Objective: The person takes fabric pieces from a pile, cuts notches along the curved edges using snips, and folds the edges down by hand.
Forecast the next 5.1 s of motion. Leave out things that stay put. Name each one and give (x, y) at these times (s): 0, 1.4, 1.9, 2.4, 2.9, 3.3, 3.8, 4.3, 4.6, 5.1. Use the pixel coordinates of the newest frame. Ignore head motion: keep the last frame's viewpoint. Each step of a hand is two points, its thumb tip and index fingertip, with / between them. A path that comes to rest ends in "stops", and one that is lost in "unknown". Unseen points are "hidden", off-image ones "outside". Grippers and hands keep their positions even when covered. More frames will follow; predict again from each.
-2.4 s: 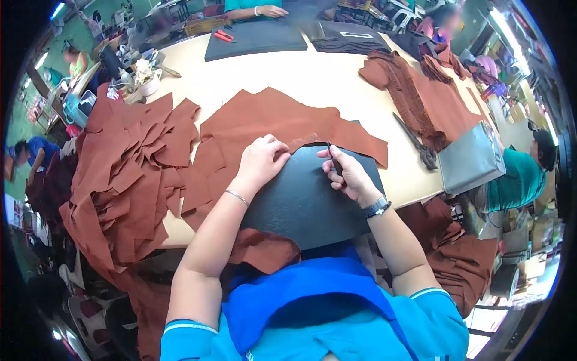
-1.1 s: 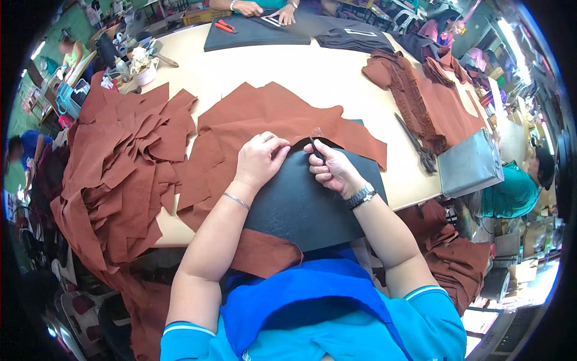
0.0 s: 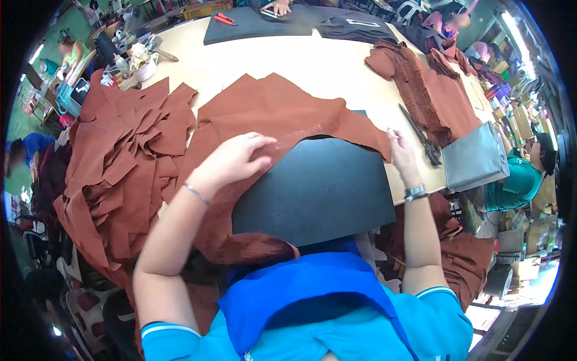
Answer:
rust-brown fabric piece with curved edge: (266, 117) (262, 149) (256, 147) (253, 144) (249, 137) (244, 137) (239, 138) (293, 197) (326, 203) (338, 200)
left hand: (270, 165)/(272, 143) (326, 201)/(321, 174) (314, 171)/(320, 169) (298, 166)/(308, 169) (289, 153)/(297, 157) (289, 150)/(298, 152) (287, 145)/(297, 143) (280, 195)/(270, 168) (312, 209)/(316, 175) (316, 231)/(318, 195)
right hand: (388, 131)/(388, 129) (394, 167)/(395, 150) (343, 179)/(342, 176) (343, 191)/(338, 182) (331, 191)/(324, 176) (326, 185)/(318, 167) (332, 190)/(326, 180) (384, 156)/(381, 149) (357, 157)/(360, 146) (354, 142)/(378, 120)

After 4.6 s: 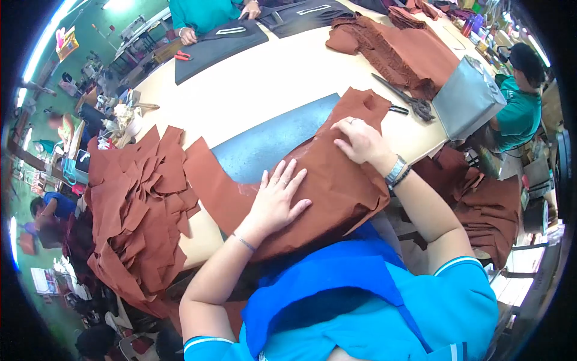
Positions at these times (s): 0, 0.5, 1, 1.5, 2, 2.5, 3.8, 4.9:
rust-brown fabric piece with curved edge: (320, 194) (333, 187) (332, 174) (340, 173) (333, 183) (333, 190) (351, 165) (340, 162)
left hand: (308, 203)/(302, 170) (317, 222)/(309, 189) (318, 222)/(307, 189) (326, 203)/(312, 174) (298, 173)/(298, 166) (297, 178)/(298, 170) (265, 212)/(268, 208) (243, 218)/(246, 209)
right hand: (337, 141)/(337, 129) (332, 127)/(349, 97) (308, 94)/(301, 87) (320, 113)/(311, 98) (324, 153)/(316, 141) (324, 176)/(317, 137) (295, 227)/(283, 194) (287, 240)/(272, 206)

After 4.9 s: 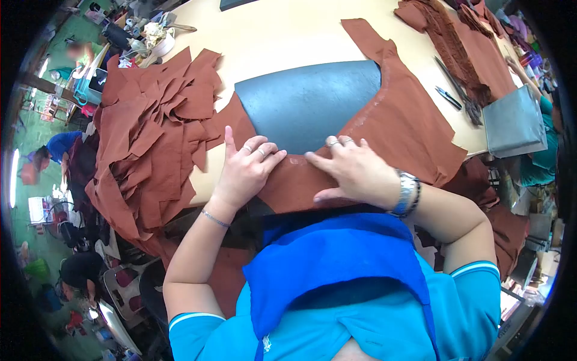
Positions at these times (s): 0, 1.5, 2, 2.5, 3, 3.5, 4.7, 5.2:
rust-brown fabric piece with curved edge: (392, 131) (151, 359) outside outside outside hidden hidden hidden
rust-brown fabric piece with curved edge: hidden hidden hidden (103, 172) (95, 163) (186, 156) (304, 108) (318, 104)
left hand: (273, 162)/(279, 153) (107, 360)/outside (170, 262)/(164, 271) (128, 132)/(116, 132) (104, 110)/(106, 114) (314, 122)/(319, 110) (320, 171)/(305, 136) (315, 172)/(313, 133)
right hand: (319, 198)/(312, 156) (329, 108)/(324, 87) (326, 115)/(321, 93) (326, 113)/(324, 96) (326, 110)/(326, 95) (340, 82)/(321, 79) (352, 215)/(361, 180) (327, 76)/(331, 56)

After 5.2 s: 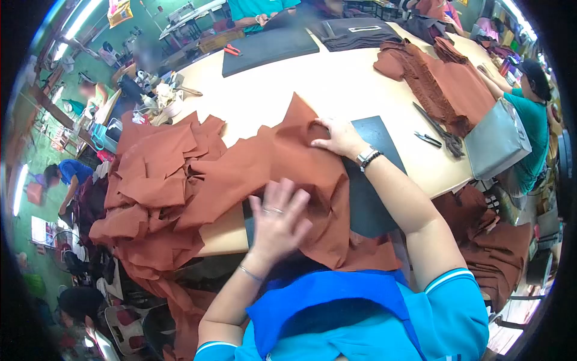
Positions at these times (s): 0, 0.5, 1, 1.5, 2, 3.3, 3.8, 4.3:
black thread snips: (428, 140) (428, 140) (428, 140) (428, 140) (428, 140) (421, 112) (383, 122) (336, 137)
rust-brown fabric piece with curved edge: (307, 167) (251, 149) (289, 178) (298, 154) (344, 158) (333, 139) (345, 134) (316, 141)
rust-brown fabric piece: (212, 180) (179, 163) (191, 184) (162, 164) (153, 170) stops
left hand: (306, 225)/(303, 193) (165, 168)/(167, 152) (217, 189)/(229, 173) (123, 170)/(122, 160) (303, 211)/(298, 189) (270, 216)/(284, 211) (299, 228)/(297, 215) (289, 205)/(292, 193)
right hand: (315, 141)/(317, 122) (384, 118)/(390, 117) (318, 154)/(294, 124) (372, 155)/(374, 151) (396, 144)/(393, 136) (429, 118)/(429, 114) (272, 149)/(276, 141) (330, 141)/(335, 135)

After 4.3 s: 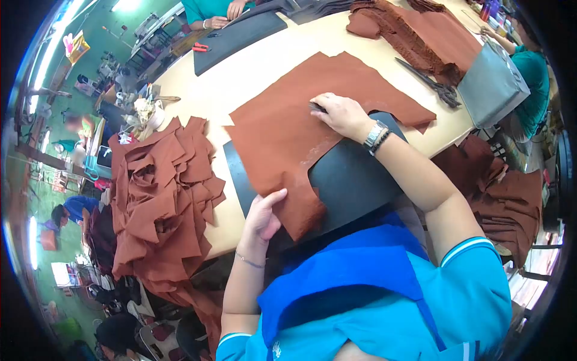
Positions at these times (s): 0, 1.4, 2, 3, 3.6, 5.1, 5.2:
black thread snips: (318, 108) (312, 172) (311, 173) hidden (339, 128) (322, 124) (320, 125)
rust-brown fabric piece with curved edge: (298, 117) (306, 110) (306, 111) (286, 119) (257, 123) (250, 134) (250, 134)
left hand: (282, 190)/(284, 176) (277, 179)/(274, 166) (277, 179)/(273, 165) (249, 187)/(236, 164) (294, 138)/(291, 135) (291, 147)/(290, 144) (291, 147)/(290, 144)
right hand: (313, 114)/(316, 107) (306, 158)/(296, 175) (305, 161)/(298, 176) (265, 190)/(261, 167) (332, 112)/(323, 127) (321, 115)/(317, 129) (319, 115)/(315, 130)

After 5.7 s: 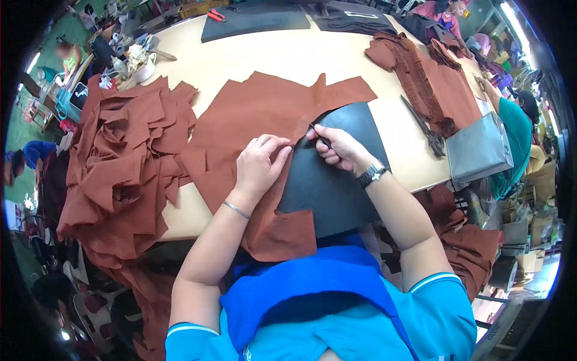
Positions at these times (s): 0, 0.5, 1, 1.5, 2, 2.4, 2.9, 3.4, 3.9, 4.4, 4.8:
black thread snips: (321, 136) (413, 136) stops
rust-brown fabric piece with curved edge: (250, 119) (240, 138) (267, 177) (278, 191) (282, 198) (283, 198) (280, 200) (277, 196) (277, 195) (308, 177) (320, 174)
left hand: (287, 150)/(286, 142) (278, 139)/(249, 110) (271, 227)/(242, 162) (331, 188)/(323, 169) (321, 173)/(325, 168) (309, 167)/(320, 170) (305, 163)/(314, 166) (294, 155)/(303, 155) (292, 150)/(300, 149) (269, 195)/(241, 169) (328, 245)/(328, 201)
right hand: (319, 127)/(311, 138) (377, 130)/(381, 119) (356, 166)/(359, 158) (407, 115)/(406, 98) (352, 176)/(349, 170) (357, 184)/(350, 176) (343, 190)/(339, 174) (336, 185)/(327, 169) (351, 192)/(346, 178) (389, 118)/(389, 101) (358, 154)/(365, 148)

